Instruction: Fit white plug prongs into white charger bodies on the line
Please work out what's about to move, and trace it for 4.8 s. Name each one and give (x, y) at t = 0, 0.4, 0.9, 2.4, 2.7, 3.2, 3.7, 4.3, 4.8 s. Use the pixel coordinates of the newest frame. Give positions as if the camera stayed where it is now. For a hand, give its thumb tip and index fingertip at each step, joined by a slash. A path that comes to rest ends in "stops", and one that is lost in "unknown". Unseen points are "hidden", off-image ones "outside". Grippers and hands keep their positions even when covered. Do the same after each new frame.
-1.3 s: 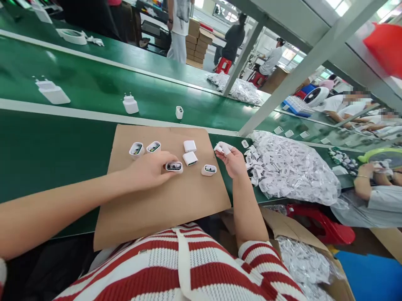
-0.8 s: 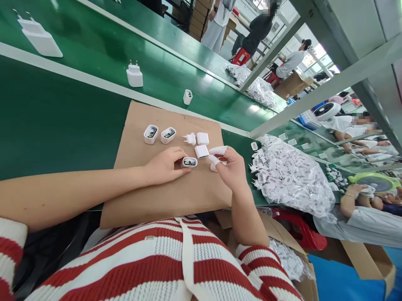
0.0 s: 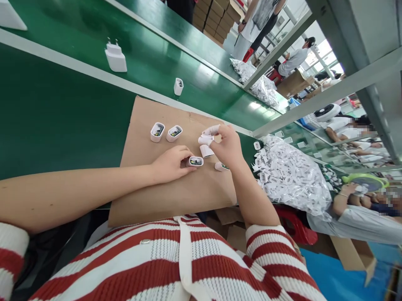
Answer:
white charger body: (196, 161) (198, 160) (189, 161) (186, 83) stops
white charger body: (178, 86) (178, 86) (178, 86) (178, 86) (128, 40) (200, 162) (193, 163) (194, 163) (192, 150)
white plug prong cap: (204, 140) (212, 159) (194, 160) (189, 74) stops
white plug prong cap: hidden hidden hidden (248, 145) (242, 140) (222, 155) (198, 160) (197, 161) (185, 143)
left hand: (197, 168)/(194, 163) (197, 166)/(196, 164) (197, 166)/(195, 166) (176, 58)/(156, 60) (146, 30)/(118, 43) (202, 166)/(207, 159) (199, 169)/(197, 167) (199, 168)/(196, 168) (206, 158)/(204, 141)
right hand: (203, 139)/(205, 136) (210, 154)/(212, 150) (204, 162)/(197, 158) (247, 146)/(248, 144) (244, 137)/(244, 137) (228, 158)/(226, 150) (207, 166)/(197, 163) (207, 167)/(201, 169) (248, 170)/(252, 164)

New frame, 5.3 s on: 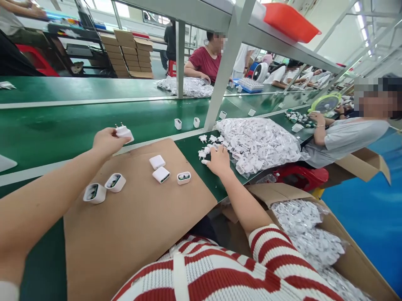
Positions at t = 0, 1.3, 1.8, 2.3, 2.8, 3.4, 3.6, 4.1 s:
white charger body: (125, 135) (26, 164) stops
white charger body: (178, 124) (157, 168) (148, 200) (141, 205) (127, 155) (104, 144) stops
white charger body: (197, 122) (197, 122) (197, 122) (197, 122) (197, 122) (197, 122) (144, 136) (152, 184)
white plug prong cap: (121, 130) (14, 159) stops
white plug prong cap: hidden (191, 152) (132, 206) (132, 206) (120, 150) (100, 140) stops
white plug prong cap: hidden hidden hidden hidden (187, 150) (188, 146) (185, 147) (176, 158)
left hand: (133, 136)/(123, 135) (160, 169)/(163, 156) (159, 202)/(159, 195) (158, 202)/(160, 198) (140, 157)/(134, 153) (144, 134)/(141, 116) (149, 141)/(151, 135) (161, 185)/(155, 180)
right hand: (206, 160)/(209, 151) (192, 151)/(192, 149) (158, 196)/(153, 192) (161, 196)/(152, 196) (191, 151)/(188, 144) (192, 142)/(191, 142) (187, 145)/(186, 144) (179, 155)/(181, 152)

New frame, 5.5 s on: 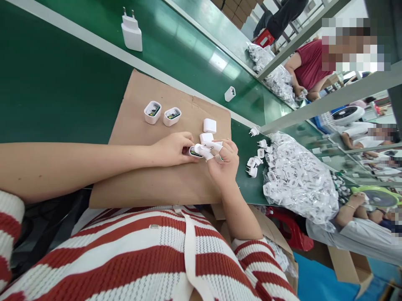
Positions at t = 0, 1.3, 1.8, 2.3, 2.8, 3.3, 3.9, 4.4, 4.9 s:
white charger body: (195, 152) (217, 105) outside stops
white charger body: (230, 94) (230, 94) (230, 94) (232, 68) (206, 154) (192, 153) (196, 156) (233, 121) (197, 67)
white plug prong cap: (202, 150) (216, 94) outside stops
white plug prong cap: hidden hidden (259, 133) (272, 129) (255, 143) (199, 152) (202, 155) (234, 113) (197, 58)
left hand: (200, 160)/(191, 159) (209, 119)/(198, 108) (214, 74)/(198, 56) (209, 80)/(206, 66) (197, 159)/(205, 147) (198, 160)/(196, 157) (201, 162)/(197, 160) (207, 127)/(198, 119) (194, 76)/(179, 58)
right hand: (205, 151)/(201, 146) (241, 130)/(245, 121) (246, 135)/(246, 129) (245, 125)/(247, 123) (228, 139)/(228, 135) (202, 154)/(197, 148) (207, 157)/(200, 156) (249, 132)/(251, 123) (251, 143)/(254, 137)

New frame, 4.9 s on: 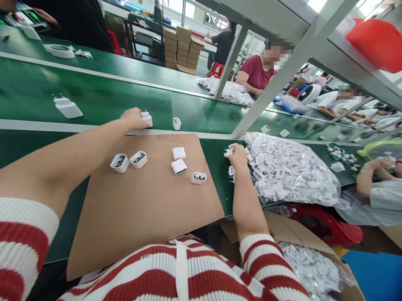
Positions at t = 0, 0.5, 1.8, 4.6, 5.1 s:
white charger body: (147, 121) outside stops
white charger body: (177, 124) hidden (147, 194) (13, 123) (13, 123)
white plug prong cap: (145, 115) outside stops
white plug prong cap: (229, 152) (220, 146) (161, 188) (81, 120) (81, 120)
white plug prong cap: hidden hidden hidden (231, 180) (241, 178)
right hand: (228, 153)/(230, 147) (218, 145)/(218, 142) (174, 188)/(166, 188) (231, 182)/(229, 175) (242, 176)/(241, 173)

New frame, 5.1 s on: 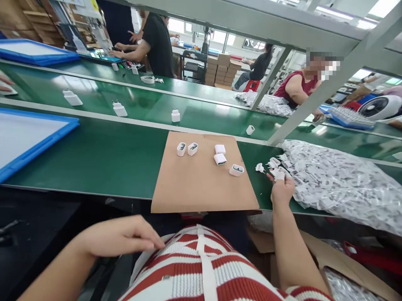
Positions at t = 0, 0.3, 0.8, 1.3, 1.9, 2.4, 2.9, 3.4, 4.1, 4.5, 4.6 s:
white charger body: (182, 149) (182, 149) (202, 170) (207, 170) (207, 172) (208, 174) (201, 167) (177, 121) (160, 117) stops
white charger body: (250, 130) (250, 130) (250, 130) (250, 130) (250, 130) (250, 130) (250, 130) (250, 130) (211, 107) (212, 172) (212, 172)
white plug prong cap: (277, 174) (264, 166) (223, 164) (226, 173) (215, 174) (213, 174) (201, 164) (175, 117) (158, 112) stops
white plug prong cap: hidden hidden hidden hidden hidden hidden hidden (253, 158) (259, 149) (250, 152) (243, 153)
left hand: (160, 233)/(162, 238) (189, 155)/(178, 144) (203, 171)/(203, 169) (206, 171)/(207, 168) (205, 171)/(204, 172) (205, 171)/(203, 172) (202, 157)/(201, 156) (188, 119)/(178, 116) (211, 113)/(207, 111) (213, 172)/(215, 168) (212, 173)/(214, 167)
right hand: (279, 171)/(277, 170) (263, 165)/(264, 161) (217, 156)/(220, 151) (212, 158)/(212, 155) (211, 167)/(209, 171) (213, 168)/(212, 171) (236, 151)/(238, 143) (248, 162)/(251, 157) (265, 141)/(252, 146) (251, 146)/(247, 148) (244, 150)/(244, 148)

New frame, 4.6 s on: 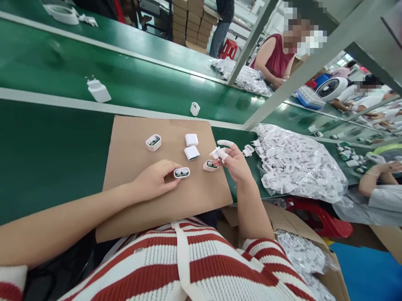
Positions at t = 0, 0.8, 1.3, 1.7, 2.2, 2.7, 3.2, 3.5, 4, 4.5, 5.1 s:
white charger body: (182, 173) (178, 177) (180, 174) (176, 173) (175, 173) (108, 88) (79, 88) stops
white charger body: (195, 109) (195, 109) (195, 109) (195, 109) (195, 109) (195, 109) (131, 103) (138, 80) (187, 170) stops
white plug prong cap: (218, 154) (166, 176) (169, 174) (173, 171) (172, 170) (106, 80) (82, 77) (82, 77) (82, 77) (82, 77) hidden
white plug prong cap: hidden hidden hidden hidden hidden (240, 152) (235, 148) (233, 148) (206, 164) (183, 170) (183, 170)
left hand: (181, 180)/(184, 169) (179, 179)/(183, 175) (179, 178)/(181, 177) (180, 178)/(181, 178) (179, 176)/(179, 171) (120, 97)/(111, 92) (129, 108)/(134, 105) (143, 83)/(140, 79) (185, 176)/(190, 170) (186, 178)/(183, 176) (186, 178)/(182, 178)
right hand: (219, 150)/(218, 143) (184, 176)/(180, 171) (187, 175)/(182, 165) (193, 172)/(183, 172) (198, 163)/(196, 148) (236, 153)/(237, 149) (235, 147)/(234, 147) (231, 148)/(229, 145) (206, 164)/(205, 159) (191, 173)/(182, 172) (193, 173)/(186, 176)

